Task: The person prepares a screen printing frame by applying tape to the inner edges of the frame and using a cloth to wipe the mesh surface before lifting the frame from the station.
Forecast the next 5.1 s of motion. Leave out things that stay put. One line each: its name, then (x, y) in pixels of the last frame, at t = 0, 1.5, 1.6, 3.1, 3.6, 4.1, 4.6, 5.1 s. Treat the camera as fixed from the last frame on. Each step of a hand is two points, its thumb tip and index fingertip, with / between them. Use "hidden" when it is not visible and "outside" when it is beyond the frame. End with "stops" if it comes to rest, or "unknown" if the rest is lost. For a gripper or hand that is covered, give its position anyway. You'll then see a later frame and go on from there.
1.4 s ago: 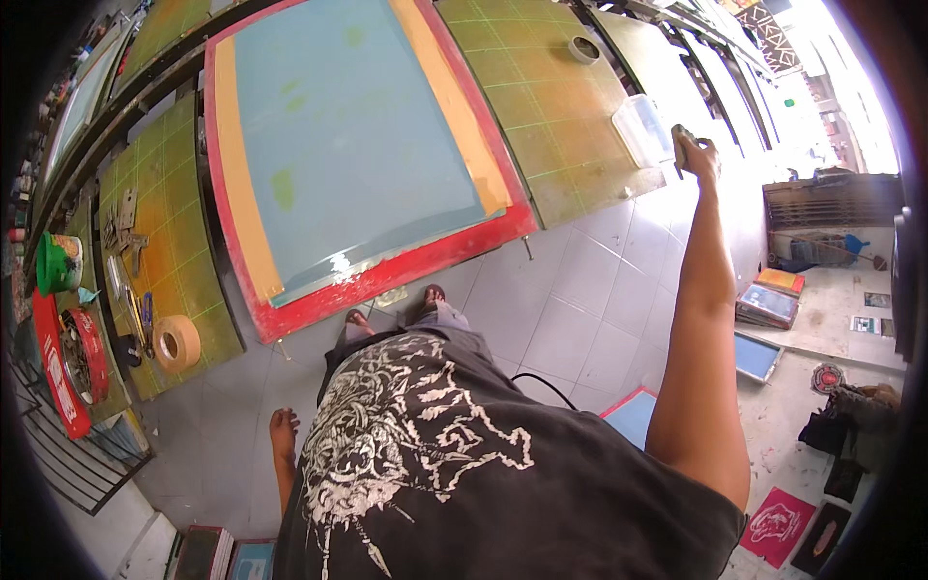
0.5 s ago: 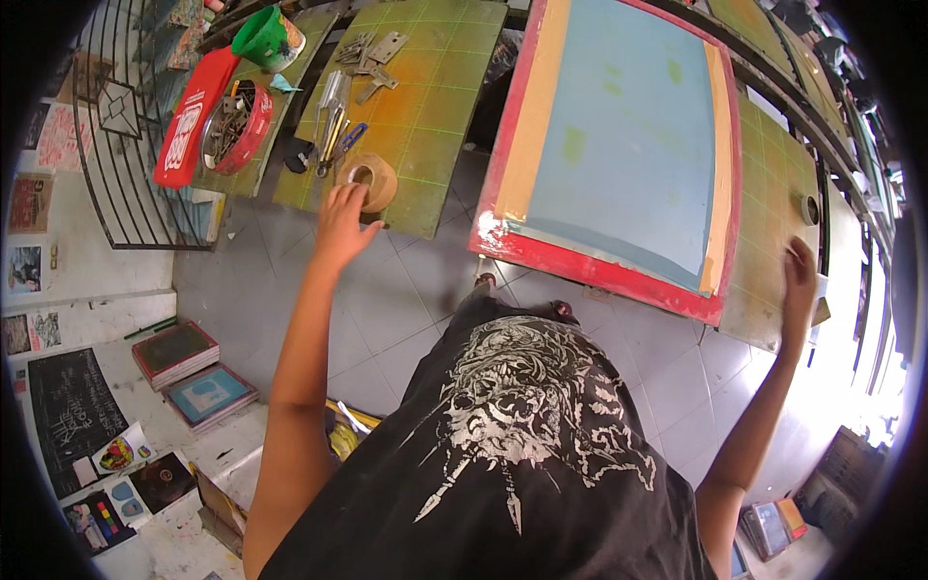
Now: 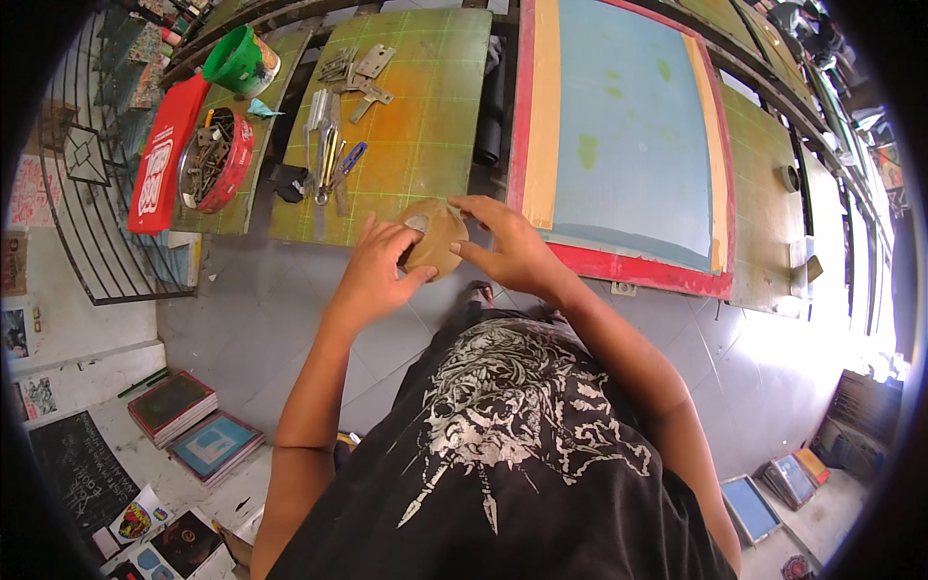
roll of brown tape: (431, 238) (452, 277) (453, 277) (578, 400) (504, 365) (390, 200) (399, 201) (399, 201)
strip of brown tape: hidden (608, 287) (609, 287) (779, 497) (735, 559) (731, 571) (761, 543) (649, 279)
left hand: (429, 273)/(417, 242) (484, 293)/(475, 274) (479, 284)/(472, 266) (608, 486)/(636, 466) (471, 358)/(425, 281) (413, 216)/(414, 190) (680, 542)/(694, 539) (524, 250)/(522, 257)
right hand: (459, 246)/(457, 205) (714, 287)/(712, 286) (720, 286)/(718, 286) (871, 399)/(869, 399) (865, 419)/(863, 418) (859, 434)/(858, 432) (854, 433)/(853, 428) (751, 309)/(748, 305)

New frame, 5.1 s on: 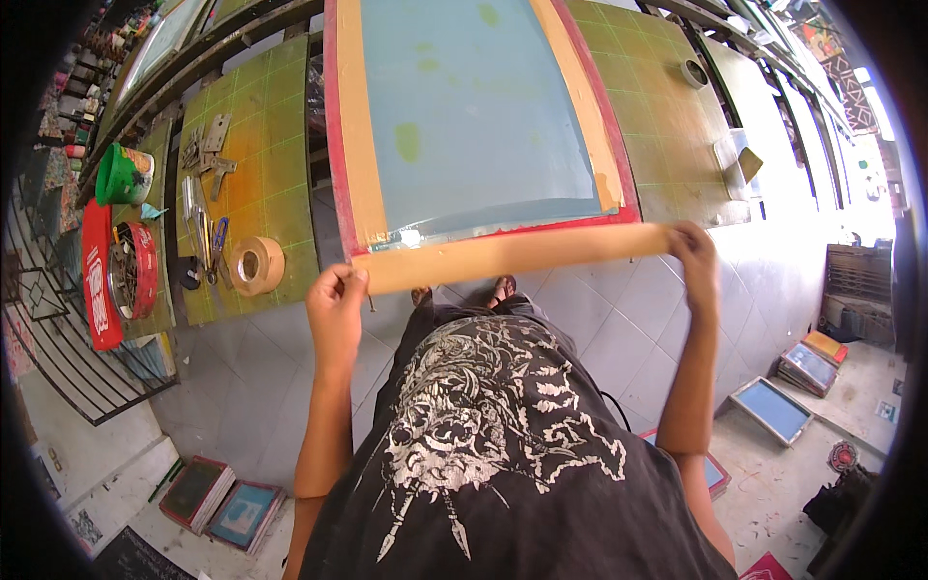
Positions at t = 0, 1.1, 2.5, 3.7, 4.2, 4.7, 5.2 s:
strip of brown tape: (519, 251) (497, 231) stops
left hand: (362, 274)/(365, 281) (362, 249)/(360, 255) (364, 251)/(361, 257) (368, 250)/(363, 257) (367, 252)/(351, 242) (364, 252)/(337, 228) (364, 253)/(339, 228)
right hand: (676, 236)/(673, 232) (625, 209)/(627, 203) (624, 210)/(628, 202) (624, 210)/(645, 198) (626, 211)/(649, 191) (485, 283)/(506, 218) (552, 248)/(588, 200)

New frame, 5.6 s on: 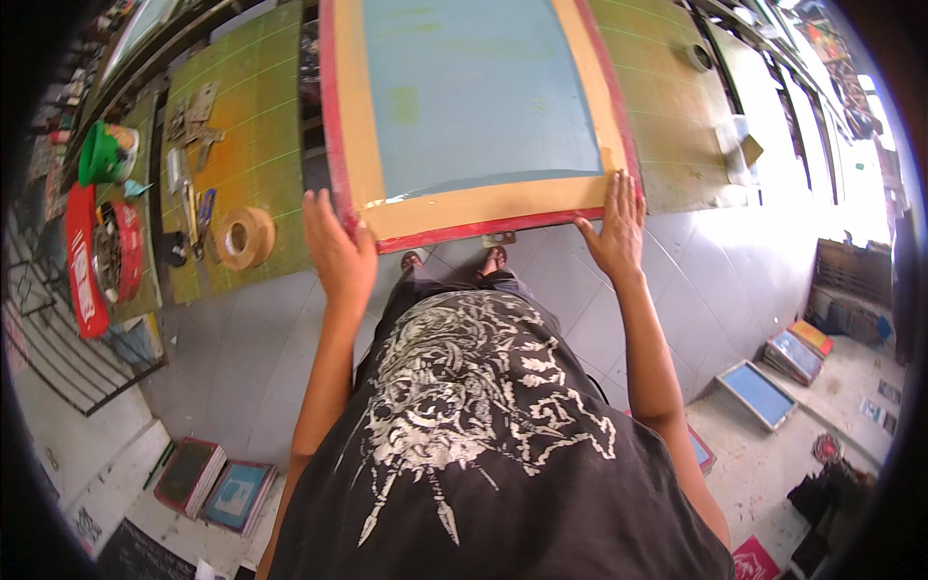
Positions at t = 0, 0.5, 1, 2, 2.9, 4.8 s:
red screen printing frame with blue mesh: (478, 80) (478, 80) (478, 80) (478, 80) (476, 61) (548, 12)
left hand: (365, 221)/(326, 190) (436, 245)/(385, 197) (418, 246)/(367, 207) (414, 250)/(380, 204) (322, 149)/(340, 163) unknown
right hand: (574, 217)/(619, 173) (571, 218)/(617, 173) (516, 229)/(550, 167) (490, 231)/(519, 168) (624, 92)/(601, 118) (793, 146)/(760, 131)

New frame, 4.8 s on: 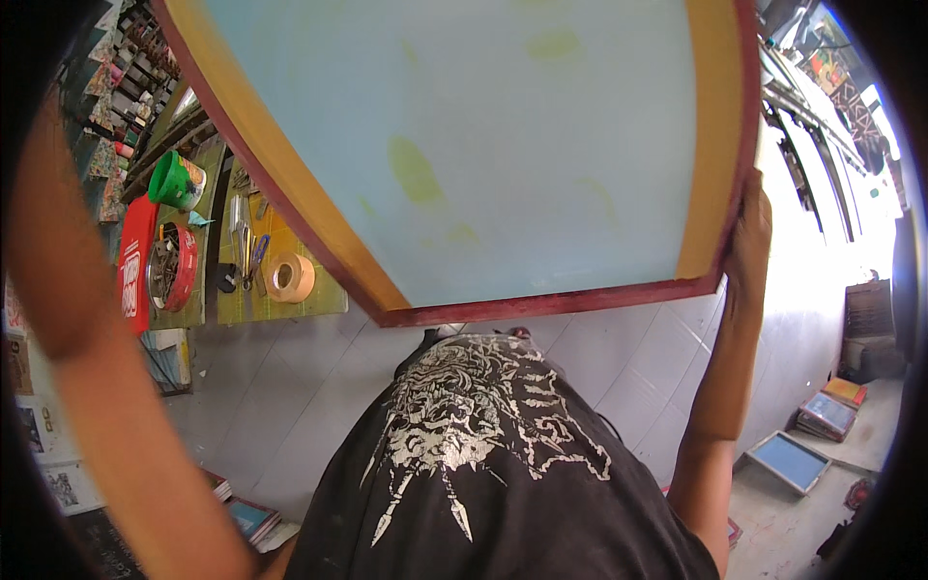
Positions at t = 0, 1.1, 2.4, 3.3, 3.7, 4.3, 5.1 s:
red screen printing frame with blue mesh: (493, 109) (491, 174) stops
left hand: (114, 36)/(127, 36) (351, 228)/(376, 240) (336, 240)/(338, 239) (338, 335)/(339, 333) (358, 391)/(359, 391) (388, 392)/(392, 397) (388, 402)/(392, 407)
right hand: (749, 173)/(723, 172) (617, 208)/(602, 226) (738, 199)/(762, 209) (726, 216)/(724, 205) (722, 211)/(725, 207) (739, 201)/(739, 198) (736, 198)/(742, 200)

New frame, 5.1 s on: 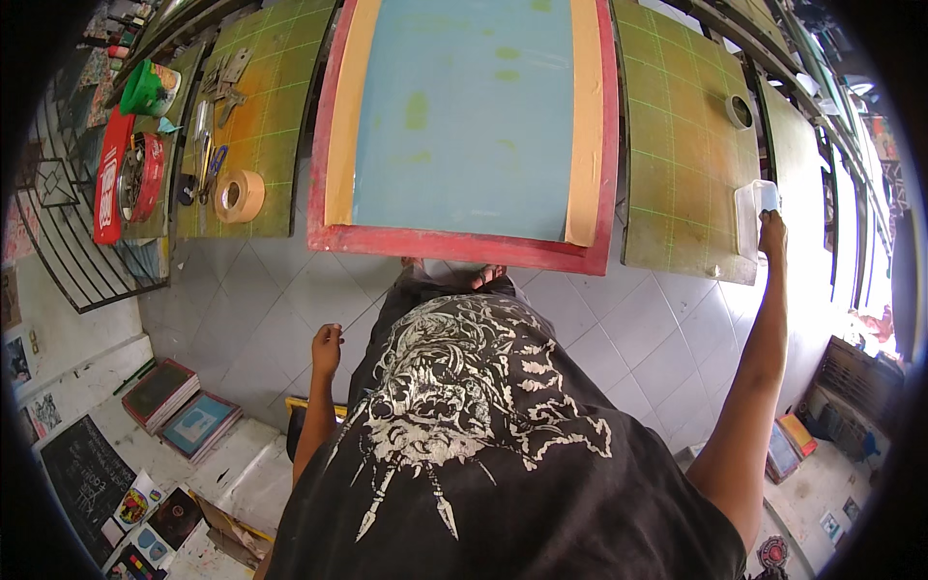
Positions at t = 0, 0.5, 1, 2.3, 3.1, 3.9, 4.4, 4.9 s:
green and yellow sponge: (767, 220) (755, 230) (586, 248) (390, 222) (392, 222) (571, 261) (510, 240) (783, 257)
left hand: (335, 325)/(340, 330) (337, 325)/(340, 330) (305, 293)/(308, 295) (280, 302)/(284, 307) (290, 295)/(293, 299) (298, 291)/(301, 293) (316, 292)/(317, 295) (325, 303)/(327, 306)
right hand: (758, 208)/(763, 211) (749, 238)/(761, 236) (578, 252)/(608, 242) (389, 234)/(412, 210) (378, 240)/(402, 216) (551, 261)/(582, 248) (511, 254)/(534, 228) (786, 253)/(793, 258)

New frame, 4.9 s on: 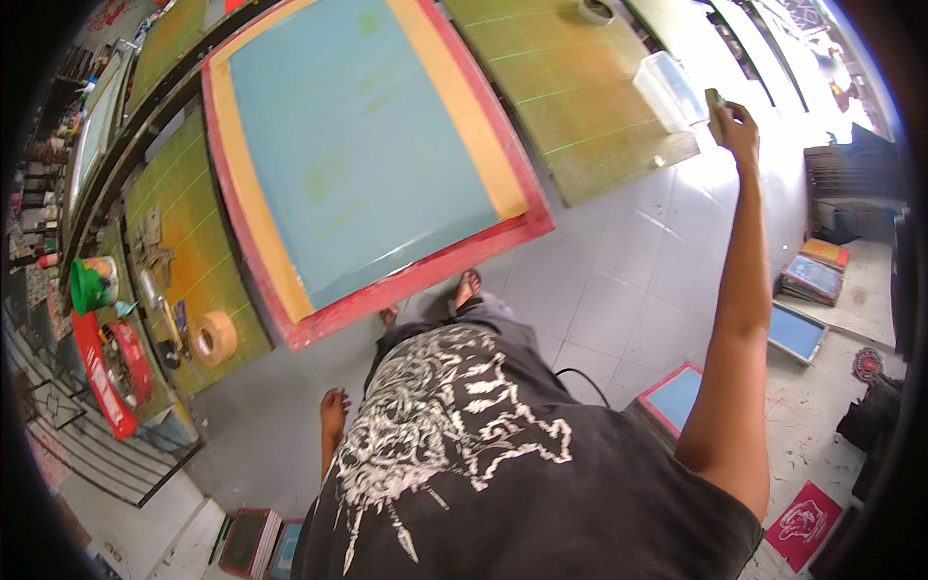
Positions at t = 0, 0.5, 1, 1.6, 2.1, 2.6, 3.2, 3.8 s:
green and yellow sponge: (715, 110) (682, 113) (686, 120) stops
left hand: (340, 387)/(344, 389) (341, 402)/(345, 403) (244, 390)/(230, 384) (317, 411)/(321, 405) (292, 423)/(291, 416) (256, 372)/(231, 356) (253, 337)/(224, 320) (282, 445)/(294, 428)
right hand: (714, 105)/(725, 105) (676, 110)/(684, 111) (605, 116)/(590, 110) (430, 324)/(439, 320) (396, 345)/(406, 342) (297, 395)/(293, 370) (288, 437)/(288, 422) (337, 420)/(343, 399)

